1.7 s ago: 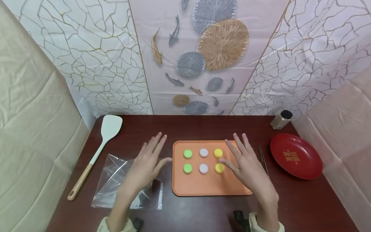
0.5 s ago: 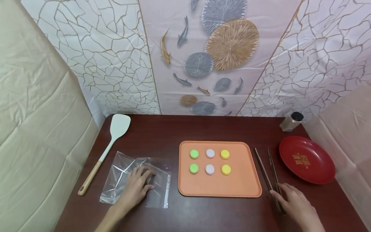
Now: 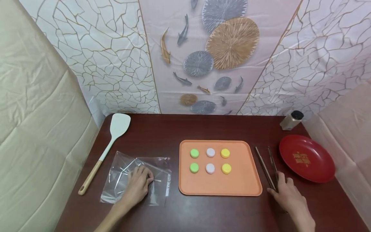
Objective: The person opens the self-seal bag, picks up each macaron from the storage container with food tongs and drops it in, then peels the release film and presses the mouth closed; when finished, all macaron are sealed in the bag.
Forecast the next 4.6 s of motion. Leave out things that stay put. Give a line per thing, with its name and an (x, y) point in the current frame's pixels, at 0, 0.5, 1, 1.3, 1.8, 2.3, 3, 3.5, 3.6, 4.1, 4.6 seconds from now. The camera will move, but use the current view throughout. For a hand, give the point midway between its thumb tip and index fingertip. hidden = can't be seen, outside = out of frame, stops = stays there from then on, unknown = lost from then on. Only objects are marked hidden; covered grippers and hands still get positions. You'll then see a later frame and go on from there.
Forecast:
metal food tongs: (271, 177) (273, 175) (259, 181) (257, 183) (244, 185) (200, 181) (175, 182) (163, 183) (160, 182) (151, 181) (150, 182)
yellow macaron: (226, 168) (226, 168) (226, 168) (226, 168) (213, 168) (174, 172) (149, 177) (137, 179) (135, 180) (122, 181) (118, 186)
left hand: (157, 178) (153, 173) (152, 172) (151, 172) (151, 172) (151, 172) (150, 174) (152, 172) stops
right hand: (276, 181) (278, 182) (267, 190) (264, 191) (252, 189) (213, 181) (189, 182) (176, 182) (174, 181) (165, 181) (160, 182)

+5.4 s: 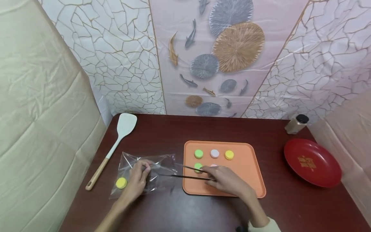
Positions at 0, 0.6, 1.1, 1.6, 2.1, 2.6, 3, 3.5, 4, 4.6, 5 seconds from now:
metal food tongs: (187, 173) (250, 164) (251, 168) (249, 169) (222, 174) (198, 179) (185, 179) (171, 178) (163, 175) (159, 174) (159, 175)
yellow macaron: (229, 155) (229, 155) (230, 155) (227, 155) (196, 162) (172, 175) (162, 175) (150, 174) hidden hidden hidden
right hand: (205, 177) (259, 174) (261, 177) (259, 178) (232, 179) (211, 183) (199, 183) (186, 182) (176, 177) (171, 175) (170, 175)

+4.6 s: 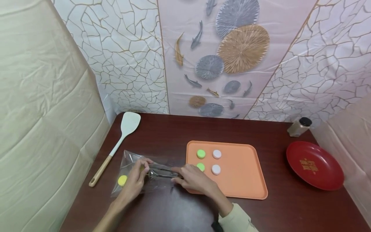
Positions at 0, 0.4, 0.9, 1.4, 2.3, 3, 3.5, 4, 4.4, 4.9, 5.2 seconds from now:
metal food tongs: (162, 173) (162, 173) (156, 171) (156, 171) (203, 171) (241, 179) (241, 180) (235, 179) (223, 178) (193, 178) (182, 179)
pale lilac macaron: (216, 169) (216, 169) (216, 169) (216, 169) (216, 169) (216, 169) (217, 167) (210, 167) (197, 169) (168, 175) (157, 176)
right hand: (174, 174) (173, 174) (165, 174) (164, 174) (214, 176) (251, 186) (250, 186) (246, 186) (234, 183) (205, 181) (196, 183)

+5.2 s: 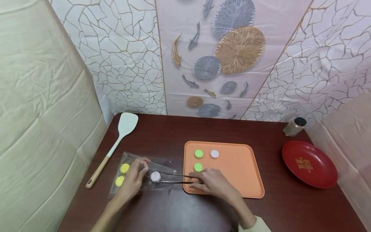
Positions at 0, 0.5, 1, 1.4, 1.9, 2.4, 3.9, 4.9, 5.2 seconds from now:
metal food tongs: (180, 179) (166, 180) (161, 181) (175, 178) (207, 166) (234, 164) (212, 176) (171, 173) (166, 172)
pale lilac macaron: (155, 177) (144, 181) stops
pale lilac macaron: (214, 154) (214, 154) (214, 154) (214, 154) (214, 154) (214, 154) (184, 168) (150, 169) (145, 168)
right hand: (194, 182) (180, 181) (175, 182) (187, 179) (218, 173) (244, 173) (223, 182) (186, 176) (181, 175)

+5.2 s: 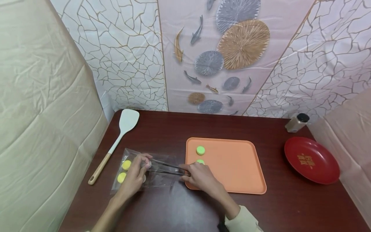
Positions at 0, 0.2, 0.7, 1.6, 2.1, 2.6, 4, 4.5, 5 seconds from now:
metal food tongs: (168, 169) (167, 169) (165, 169) (213, 171) (224, 173) (218, 173) (174, 178) (178, 177) (207, 167)
green macaron: (200, 162) (200, 162) (200, 162) (200, 162) (200, 164) (193, 165) (152, 176) stops
right hand: (183, 172) (181, 172) (179, 171) (224, 177) (234, 179) (229, 178) (187, 179) (192, 179) (218, 172)

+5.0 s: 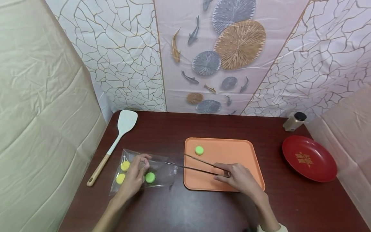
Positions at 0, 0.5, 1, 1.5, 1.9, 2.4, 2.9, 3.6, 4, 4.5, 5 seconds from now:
metal food tongs: (206, 166) (219, 161) (221, 162) (217, 166) (204, 174) (182, 172) (172, 171) (250, 151) (271, 161) (269, 170) (269, 170)
green macaron: (199, 150) (199, 150) (199, 150) (193, 156) (177, 168) (157, 168) (151, 165) stops
left hand: (153, 164) (153, 164) (153, 164) (154, 164) (154, 163) (153, 163) (152, 163) (155, 162) (159, 165) (166, 160) (171, 153)
right hand: (217, 171) (231, 166) (232, 167) (228, 171) (215, 176) (195, 174) (185, 171) (257, 162) (278, 170) (274, 174) (168, 209)

